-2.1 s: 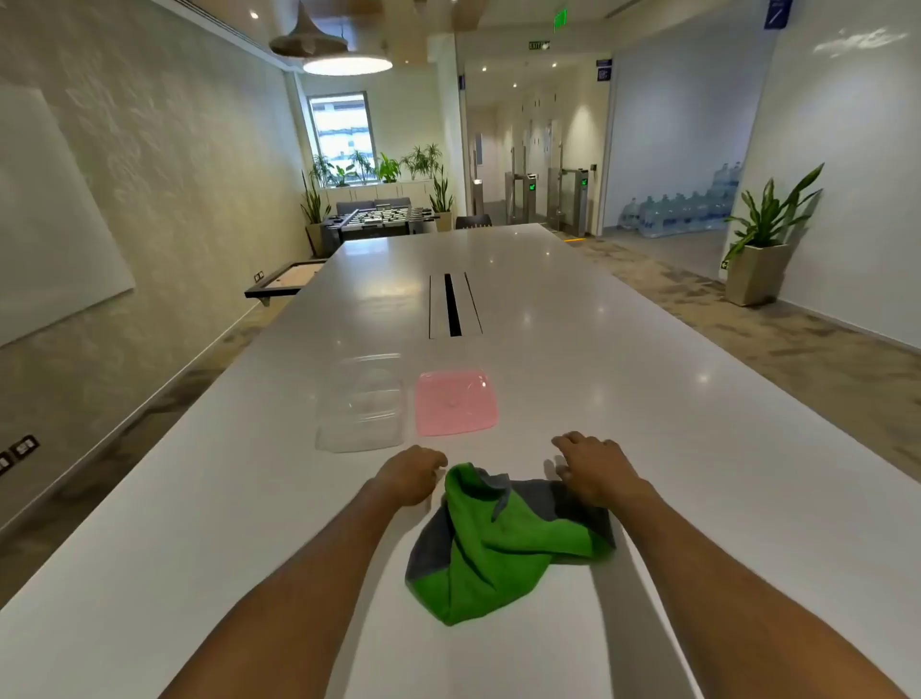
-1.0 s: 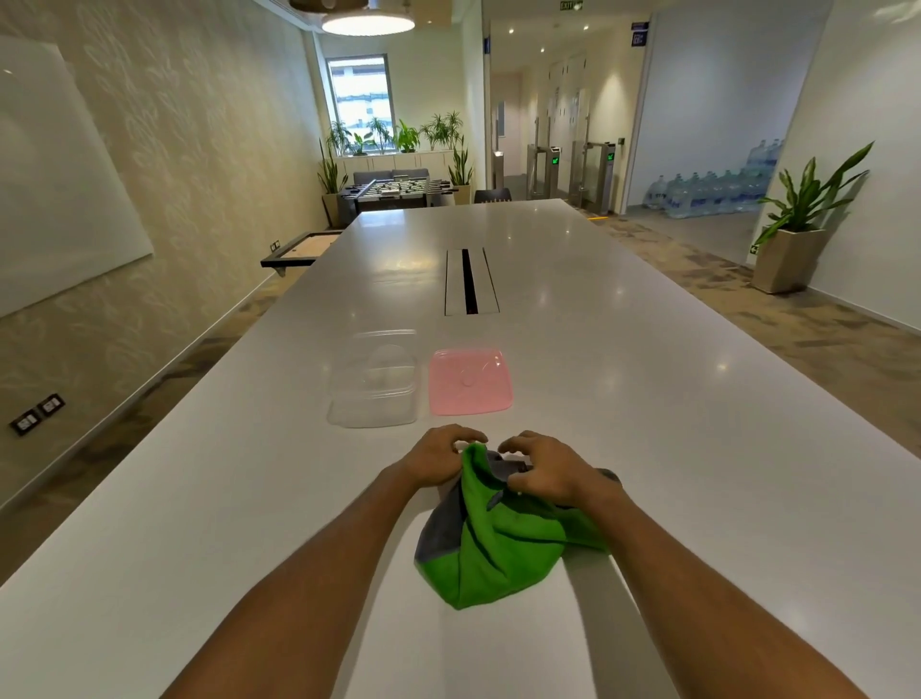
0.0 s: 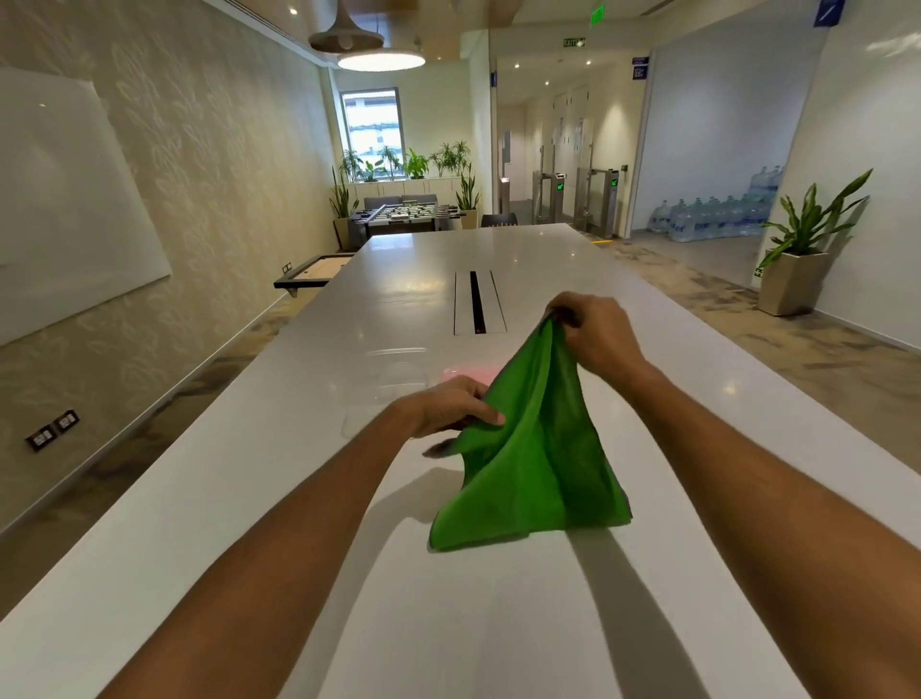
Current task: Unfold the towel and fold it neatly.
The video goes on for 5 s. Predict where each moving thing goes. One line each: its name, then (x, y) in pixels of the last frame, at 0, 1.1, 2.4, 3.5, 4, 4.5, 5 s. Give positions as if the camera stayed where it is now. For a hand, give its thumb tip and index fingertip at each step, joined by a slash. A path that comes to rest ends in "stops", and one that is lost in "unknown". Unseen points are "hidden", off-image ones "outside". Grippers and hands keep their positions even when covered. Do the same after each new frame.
green and grey towel: (535, 454) (507, 473) (511, 543) (505, 522) (506, 506) (505, 521) (508, 526)
left hand: (499, 423)/(502, 422) (378, 460)/(395, 448) (413, 580)/(414, 574) (442, 519)/(435, 519) (492, 564)/(477, 517) (490, 570)/(471, 515) (449, 459)/(446, 441)
right hand: (561, 318)/(545, 311) (623, 433)/(611, 424) (613, 604)/(603, 589) (556, 512)/(568, 502) (492, 561)/(502, 515) (568, 536)/(594, 493) (546, 458)/(547, 434)

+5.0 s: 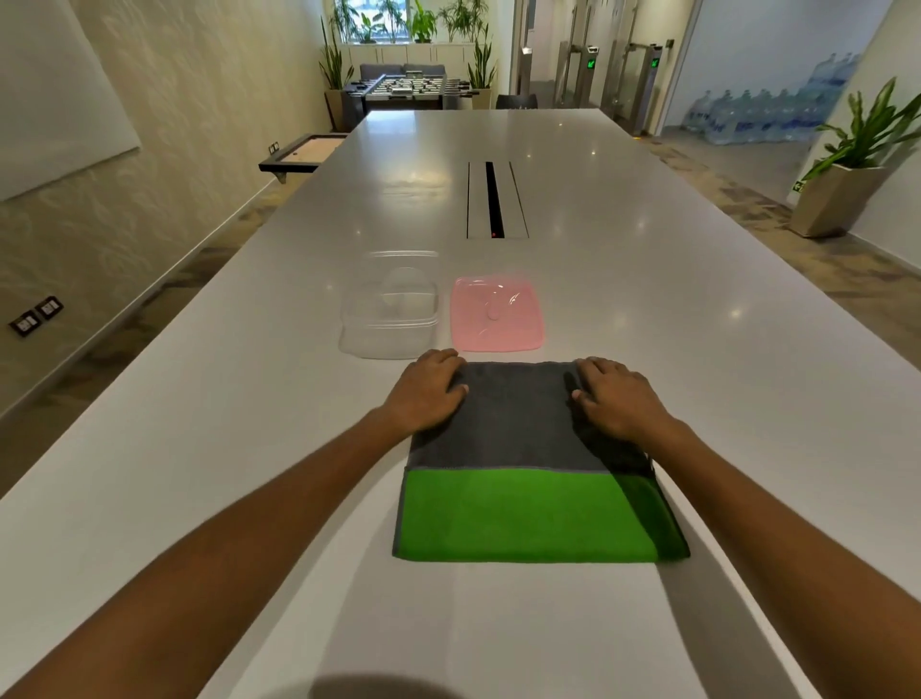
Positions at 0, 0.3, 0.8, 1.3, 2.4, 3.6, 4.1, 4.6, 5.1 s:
green and grey towel: (527, 461) (527, 459) (528, 461) (533, 473) (524, 498) (533, 479) (535, 482) (516, 482) (487, 491)
left hand: (464, 386)/(461, 365) (452, 368)/(457, 355) (452, 372)/(455, 372) (442, 397)/(447, 398) (503, 434)/(498, 402) (495, 440)/(474, 398) (507, 467)/(477, 419) (504, 467)/(475, 421) (466, 447)/(455, 412)
right hand: (575, 392)/(578, 363) (581, 381)/(567, 357) (579, 381)/(576, 372) (606, 413)/(602, 406) (510, 442)/(510, 402) (616, 441)/(665, 441) (620, 471)/(637, 461) (563, 427)/(565, 392) (487, 444)/(500, 430)

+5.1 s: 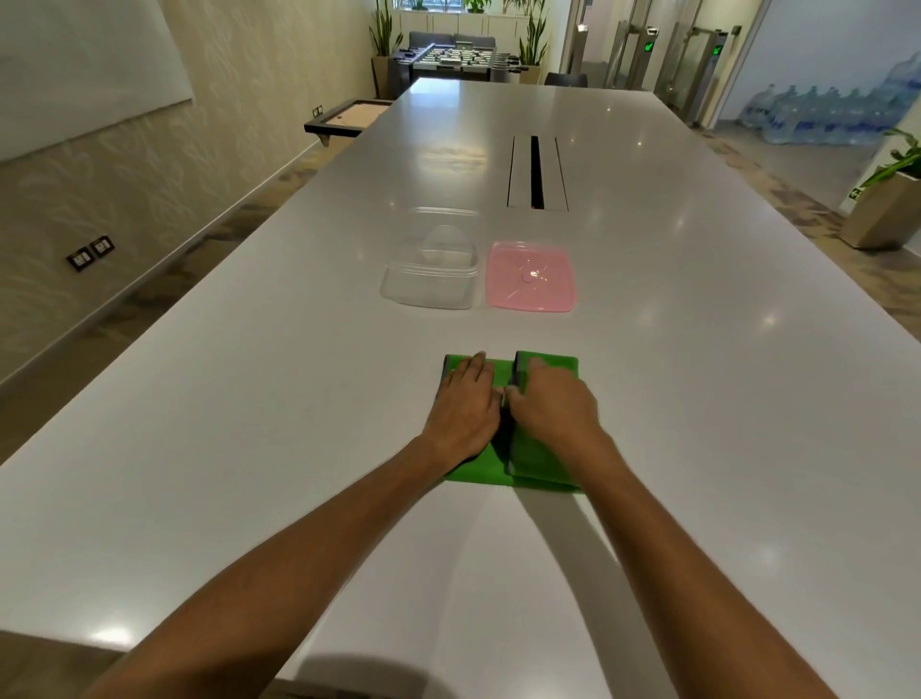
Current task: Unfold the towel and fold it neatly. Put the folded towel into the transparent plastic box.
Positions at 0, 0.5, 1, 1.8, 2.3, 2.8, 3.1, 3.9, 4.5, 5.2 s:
green and grey towel: (509, 427) (503, 424) (495, 423) (501, 421) (545, 435) (553, 427) (556, 419) (553, 430) (542, 410) (542, 410)
left hand: (494, 386)/(486, 356) (485, 386)/(474, 354) (464, 394)/(451, 392) (484, 374)/(466, 348) (561, 389)/(561, 355) (540, 380)/(502, 348) (575, 416)/(541, 362) (565, 375)/(520, 330) (418, 259)/(381, 277) (400, 240)/(374, 269)
right hand: (515, 382)/(528, 373) (513, 397)/(517, 366) (511, 399)/(520, 365) (514, 402)/(513, 375) (580, 392)/(574, 362) (572, 368)/(557, 344) (538, 356)/(522, 340) (552, 335)/(545, 318) (531, 245)/(531, 238) (478, 192)/(479, 203)

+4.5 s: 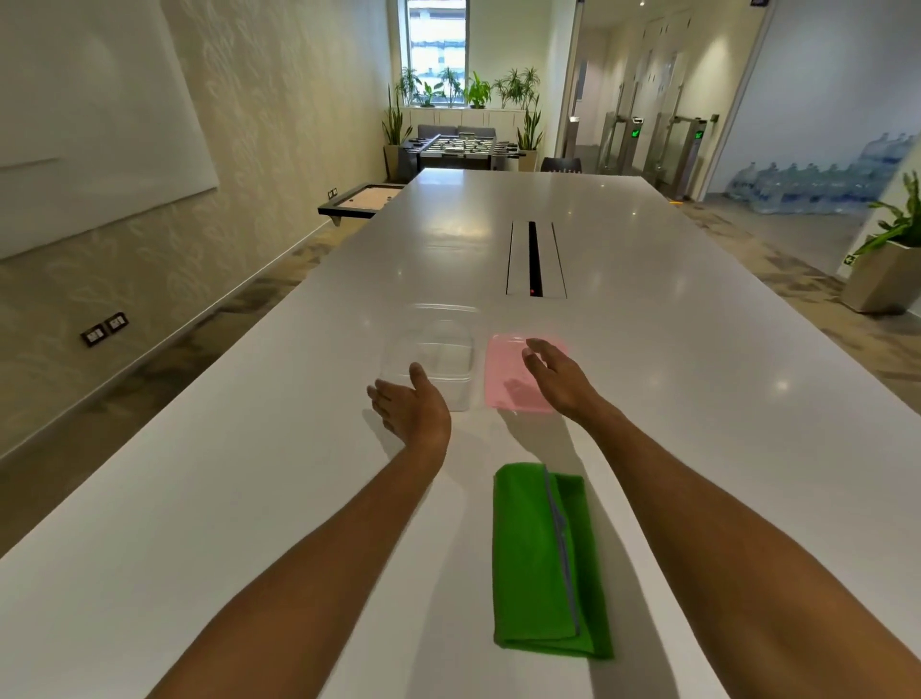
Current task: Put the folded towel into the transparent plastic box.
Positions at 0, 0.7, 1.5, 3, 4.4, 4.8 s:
green and grey towel: (547, 558) (547, 558) (547, 558) (547, 558) (546, 528) (551, 531)
transparent plastic box: (429, 357) (434, 349) (423, 350) (386, 474) (395, 481) (395, 481)
left hand: (411, 367)/(373, 383) (394, 345)/(368, 371) (366, 335)/(363, 358) (319, 387)/(344, 425) (596, 645)/(560, 538) (585, 621)/(566, 551)
right hand: (528, 352)/(528, 341) (474, 291)/(476, 299) (481, 296)/(476, 309) (477, 444)/(485, 447) (525, 477)/(538, 480) (536, 482)/(550, 478)

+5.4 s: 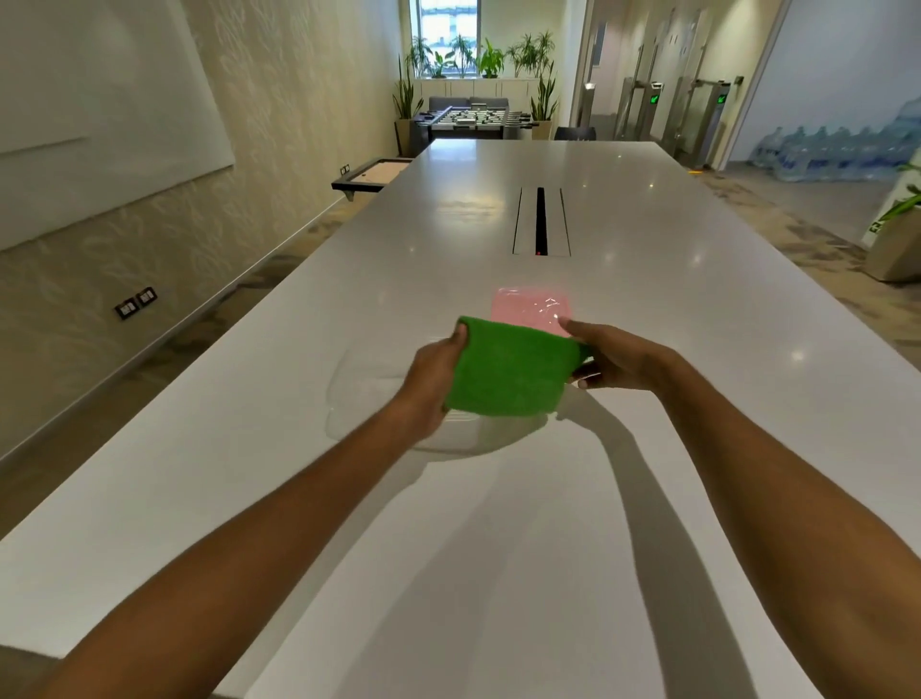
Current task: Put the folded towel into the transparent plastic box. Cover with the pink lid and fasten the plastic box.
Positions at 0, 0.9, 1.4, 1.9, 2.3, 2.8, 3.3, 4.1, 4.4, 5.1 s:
green and grey towel: (514, 369) (407, 364) (425, 391) (430, 395) (420, 400) stops
pink lid: (531, 311) (531, 311) (531, 311) (531, 311) (531, 311) (531, 311) (529, 315) (517, 306) (490, 261) (422, 276)
left hand: (463, 324)/(489, 339) (369, 343)/(359, 330) (377, 370)/(378, 367) (415, 383)/(399, 377) (426, 308)/(426, 312) (465, 285)/(465, 285) (503, 292)/(500, 285) (484, 268)/(493, 265) (442, 239)/(462, 230) (370, 228)/(376, 217)
right hand: (555, 324)/(550, 353) (449, 350)/(462, 341) (456, 372)/(462, 364) (438, 365)/(444, 358) (447, 321)/(462, 320) (536, 330)/(552, 322) (524, 354)/(524, 334) (522, 331)/(516, 328) (514, 279)/(511, 278) (506, 263)/(508, 243)

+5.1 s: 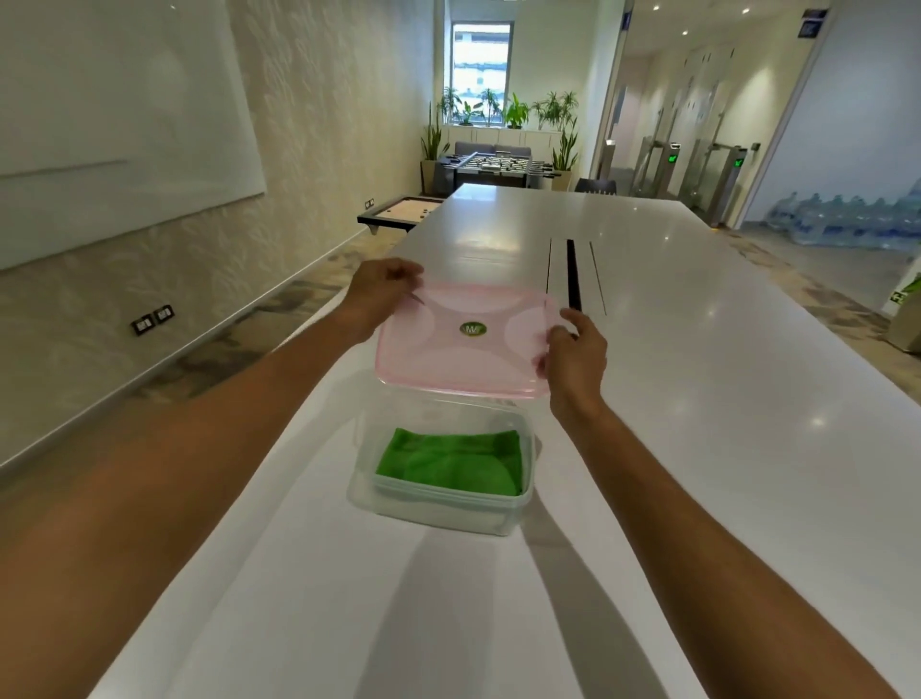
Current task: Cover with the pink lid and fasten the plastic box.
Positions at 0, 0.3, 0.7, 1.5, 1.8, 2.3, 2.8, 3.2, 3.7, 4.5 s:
green and grey towel: (453, 461) (453, 461) (453, 461) (453, 461) (453, 461) (453, 461) (453, 461) (453, 461) (451, 434) (505, 350)
transparent plastic box: (446, 467) (446, 467) (446, 467) (446, 467) (446, 467) (438, 485) (435, 486) (436, 488) (448, 453) (502, 364)
pink lid: (468, 340) (451, 406) (453, 430) (444, 444) (444, 444) (442, 447) (438, 450) (438, 453) (454, 408) (510, 320)
left hand: (415, 285)/(423, 273) (408, 362)/(414, 357) (412, 381)/(413, 376) (403, 388)/(392, 400) (401, 378)/(374, 403) (394, 394)/(372, 426) (371, 411)/(350, 437) (370, 415)/(357, 440) (386, 366)/(380, 390) (462, 302)/(474, 281)
right hand: (562, 335)/(563, 312) (538, 390)/(537, 386) (530, 410)/(543, 403) (513, 432)/(536, 426) (515, 422)/(529, 447) (511, 431)/(524, 457) (514, 434)/(526, 450) (513, 426)/(524, 450) (530, 385)/(523, 408) (555, 347)/(553, 351)

